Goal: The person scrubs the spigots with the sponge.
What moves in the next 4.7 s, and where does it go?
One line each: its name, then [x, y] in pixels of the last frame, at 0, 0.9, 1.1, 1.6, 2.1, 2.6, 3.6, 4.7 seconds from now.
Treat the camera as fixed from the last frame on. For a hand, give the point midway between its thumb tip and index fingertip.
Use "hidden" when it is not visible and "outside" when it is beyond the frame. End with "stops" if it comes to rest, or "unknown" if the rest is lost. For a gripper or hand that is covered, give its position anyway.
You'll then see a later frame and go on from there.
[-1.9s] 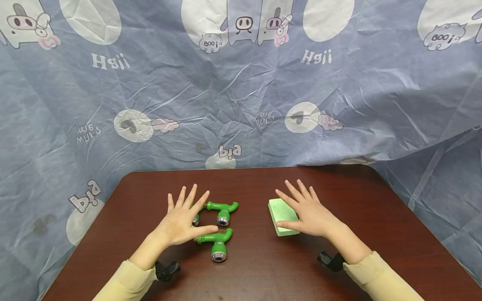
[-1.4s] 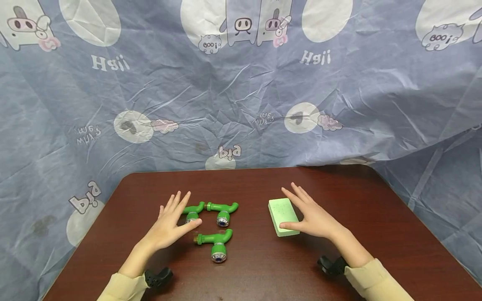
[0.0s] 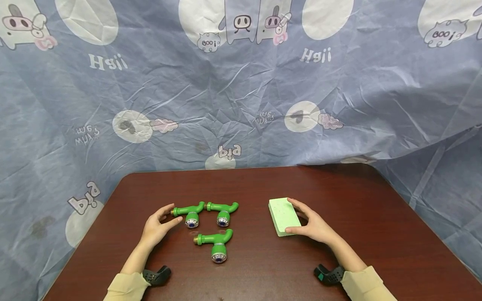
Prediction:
green spigot: [191, 212] [191, 213] [191, 213] [192, 212] [187, 208] [197, 199] [238, 190] [238, 196]
light green sponge: [284, 217] [285, 216] [285, 216] [286, 212] [289, 207] [286, 195] [273, 186] [263, 196]
left hand: [182, 211] [183, 211] [183, 211] [182, 213] [178, 209] [188, 200] [221, 188] [228, 194]
right hand: [293, 214] [290, 220] [290, 219] [291, 215] [295, 210] [292, 199] [280, 191] [272, 201]

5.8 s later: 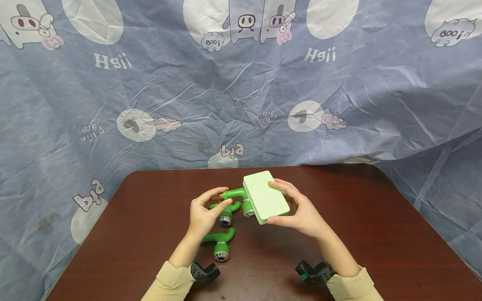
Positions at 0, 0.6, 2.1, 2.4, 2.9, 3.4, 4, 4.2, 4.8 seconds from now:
green spigot: [242, 196] [242, 194] [231, 198] [239, 193] [238, 189] [238, 189] [241, 193] stops
light green sponge: [266, 196] [264, 195] [254, 203] [262, 195] [268, 191] stops
left hand: [234, 195] [234, 195] [238, 197] [234, 194] [225, 190] [225, 189] [229, 191] [231, 192] [233, 196]
right hand: [275, 202] [273, 201] [263, 207] [270, 201] [277, 197] stops

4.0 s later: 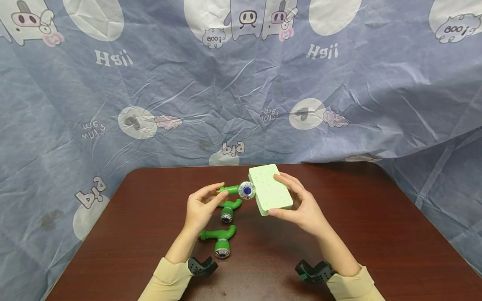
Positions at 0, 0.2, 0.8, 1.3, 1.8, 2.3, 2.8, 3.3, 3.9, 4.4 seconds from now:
left hand: [230, 189] [232, 190] [234, 194] [235, 195] [234, 194] [236, 196] [239, 198] [235, 195] [236, 196] [239, 199]

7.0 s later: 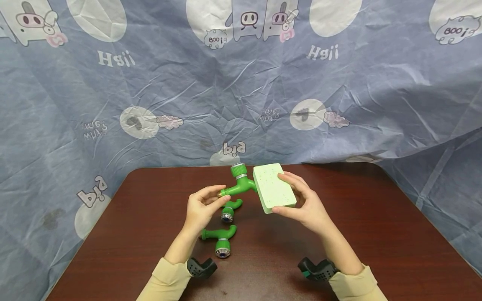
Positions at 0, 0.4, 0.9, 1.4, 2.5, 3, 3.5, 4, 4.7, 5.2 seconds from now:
green spigot: [242, 184] [242, 186] [241, 194] [240, 185] [241, 191] [237, 197] [241, 196] [245, 197] [237, 195] [239, 195]
light green sponge: [274, 187] [270, 192] [265, 196] [266, 195] [266, 196] [263, 202] [265, 200] [268, 194] [262, 200] [263, 197]
left hand: [232, 193] [233, 193] [238, 196] [233, 193] [235, 195] stops
right hand: [282, 193] [279, 197] [274, 203] [275, 203] [276, 204] [272, 209] [275, 207] [278, 203] [271, 207] [273, 205]

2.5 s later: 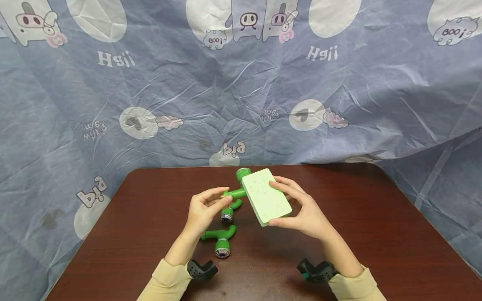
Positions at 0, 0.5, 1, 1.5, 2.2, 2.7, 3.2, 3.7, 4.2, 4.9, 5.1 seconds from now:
left hand: [235, 195] [239, 197] [238, 197] [240, 198] [237, 196] [239, 196] [239, 195] [241, 200] [242, 203] [237, 197] [238, 198]

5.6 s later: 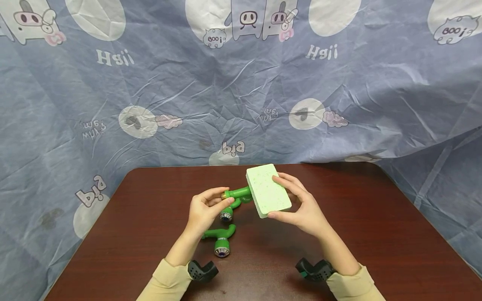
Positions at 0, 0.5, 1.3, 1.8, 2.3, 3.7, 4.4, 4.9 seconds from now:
green spigot: [243, 192] [241, 194] [234, 193] [229, 180] [197, 173] [175, 192] stops
light green sponge: [268, 190] [265, 193] [260, 198] [271, 188] [273, 186] [276, 185] stops
left hand: [237, 195] [238, 195] [237, 194] [221, 187] [194, 180] [179, 201] [181, 200] [181, 195]
right hand: [277, 197] [274, 200] [269, 205] [280, 195] [282, 194] [285, 191] stops

